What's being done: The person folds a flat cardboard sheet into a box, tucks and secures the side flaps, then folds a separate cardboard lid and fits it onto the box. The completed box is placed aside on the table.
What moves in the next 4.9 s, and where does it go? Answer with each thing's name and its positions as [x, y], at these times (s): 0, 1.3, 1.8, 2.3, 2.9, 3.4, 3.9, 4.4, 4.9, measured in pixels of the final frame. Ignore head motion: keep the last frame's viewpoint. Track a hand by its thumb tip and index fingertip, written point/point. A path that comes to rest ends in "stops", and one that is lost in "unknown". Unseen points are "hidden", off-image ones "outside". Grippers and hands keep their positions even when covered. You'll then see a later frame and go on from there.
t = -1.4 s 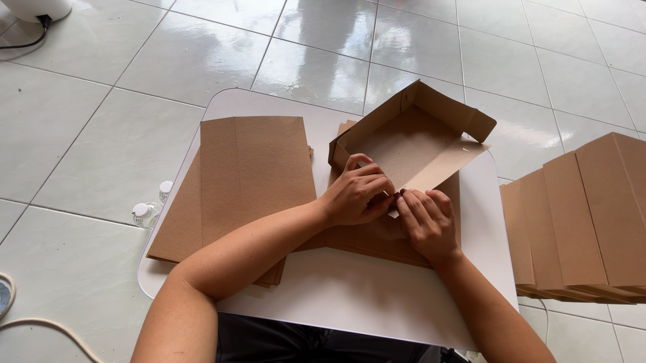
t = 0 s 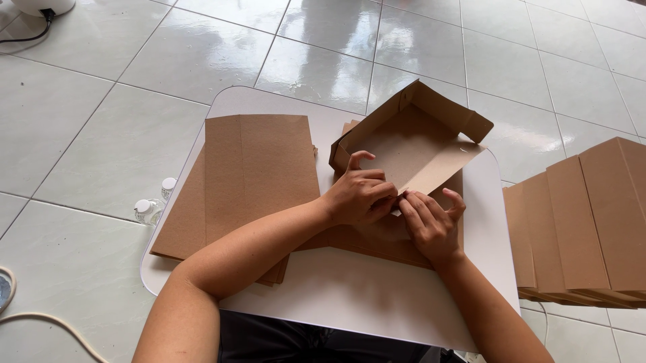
open brown cardboard box tray: [409, 144] [417, 146] [417, 146] [417, 146] [419, 146] [422, 147] [426, 145] [424, 143] [416, 146]
left hand: [391, 200]/[389, 198] [395, 198]/[399, 196] [397, 199]/[399, 192] [396, 198]/[402, 192] [394, 197]/[402, 192] [395, 199]/[402, 194] [396, 197]/[408, 189] [396, 199]/[407, 191] [400, 205]/[404, 197]

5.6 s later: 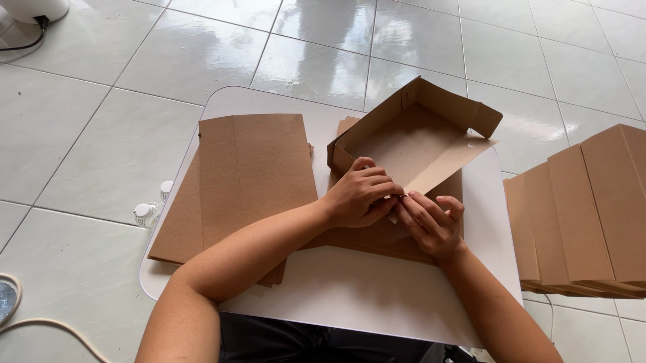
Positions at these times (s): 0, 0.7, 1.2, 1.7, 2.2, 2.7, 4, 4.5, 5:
open brown cardboard box tray: [411, 142] [413, 142] [412, 144] [404, 138] [404, 140] [403, 139] [412, 146] [427, 156] [433, 157]
right hand: [406, 213]/[397, 206] [408, 217]/[397, 205] [406, 209]/[400, 202] [405, 207]/[398, 198] [409, 208]/[400, 197] [406, 207]/[402, 202] [402, 205]/[396, 202] [402, 197]/[400, 193] [403, 195]/[404, 191]

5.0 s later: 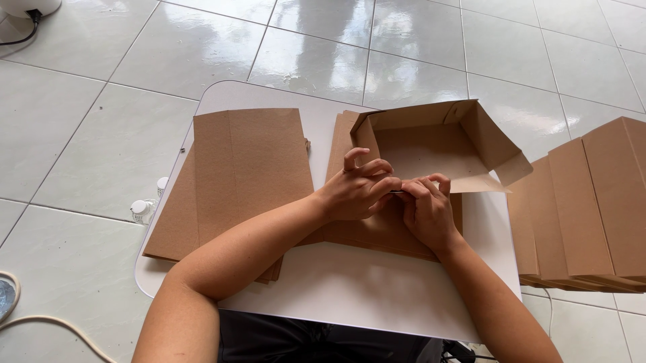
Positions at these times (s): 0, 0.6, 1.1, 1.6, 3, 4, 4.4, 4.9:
open brown cardboard box tray: [432, 151] [415, 140] [405, 139] [383, 130] [387, 132] [393, 142] [395, 143] [390, 139]
left hand: [390, 190]/[395, 187] [357, 160]/[363, 155] [371, 162]/[363, 140] [398, 186]/[405, 161] [397, 184]/[396, 185] [367, 135]/[345, 121] [394, 158]/[372, 155] [448, 173]/[452, 165]
right hand: [401, 191]/[402, 187] [435, 207]/[459, 159] [476, 202]/[473, 166] [447, 188]/[451, 168] [476, 165]/[473, 173] [444, 182]/[450, 171] [463, 181]/[463, 176] [452, 182]/[456, 183]

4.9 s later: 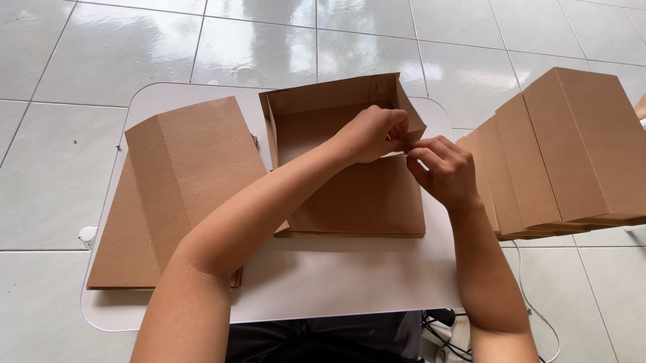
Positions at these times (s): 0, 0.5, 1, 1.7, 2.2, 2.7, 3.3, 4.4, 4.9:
open brown cardboard box tray: [338, 120] [332, 116] [336, 116] [331, 117] [335, 107] [325, 120] [318, 130] [356, 109] [376, 131]
left hand: [400, 146]/[402, 138] [389, 142]/[393, 137] [398, 137]/[407, 127] [396, 142]/[401, 134] [400, 135]/[403, 130] [393, 144]/[400, 138] [389, 153]/[397, 152] [382, 155]/[387, 156] [232, 99]/[206, 93]
right hand: [405, 154]/[408, 155] [408, 149]/[405, 151] [410, 144]/[409, 147] [406, 148]/[405, 151] [411, 146]/[410, 146] [408, 145]/[408, 150] [406, 145]/[406, 153] [396, 166]/[402, 153] [386, 178]/[397, 136]

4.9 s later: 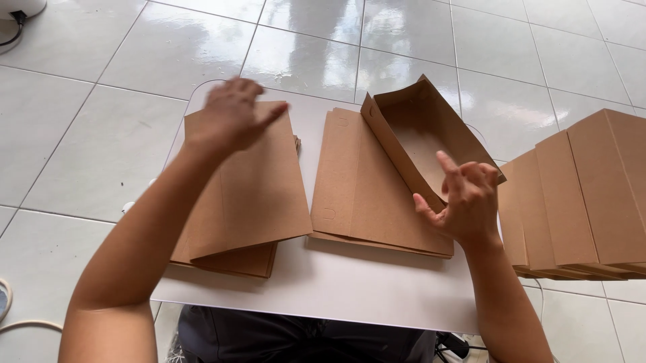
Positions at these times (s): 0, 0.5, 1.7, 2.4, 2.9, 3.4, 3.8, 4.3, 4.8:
brown cardboard sleeve lid: [247, 179] [248, 185] [325, 185] [327, 188] [328, 179] [361, 159] [359, 156] [329, 169] [327, 169]
left hand: [287, 104]/[262, 95] [249, 111]/[222, 110] [355, 198]/[342, 161] [350, 216]/[357, 162] [289, 106]/[287, 90] [332, 156]/[313, 88] [326, 151]/[328, 96] [346, 202]/[341, 143] [331, 173]/[319, 124]
right hand: [419, 196]/[437, 156] [396, 212]/[406, 190] [385, 230]/[353, 200] [390, 232]/[357, 203] [373, 218]/[357, 203] [438, 191]/[431, 187] [443, 187]/[444, 196] [395, 219]/[365, 184] [391, 217]/[362, 185]

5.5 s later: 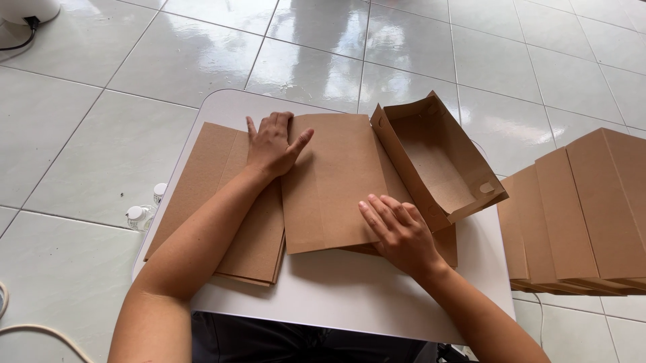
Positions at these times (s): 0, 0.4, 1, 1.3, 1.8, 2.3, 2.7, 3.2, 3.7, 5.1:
open brown cardboard box tray: [437, 160] [437, 160] [437, 160] [437, 160] [437, 160] [437, 160] [437, 160] [437, 160] [437, 160] [407, 173]
brown cardboard sleeve lid: [333, 183] [359, 168] [329, 200] [325, 203] [324, 201] [325, 199] [345, 185] [319, 159] [321, 154] [276, 100]
left hand: [312, 131]/[292, 115] [303, 125]/[290, 70] [336, 150]/[327, 117] [369, 223]/[349, 164] [336, 163]/[325, 133] [354, 168]/[330, 124] [319, 117]/[302, 123] [260, 104]/[276, 102] [275, 96]/[259, 92] [208, 80]/[206, 91]
right hand: [375, 229]/[360, 208] [399, 234]/[416, 218] [390, 214]/[383, 205] [381, 215]/[375, 196] [385, 214]/[375, 198] [382, 211]/[378, 196] [399, 206]/[413, 184] [395, 207]/[387, 204] [372, 230]/[399, 180] [470, 183]/[470, 173]

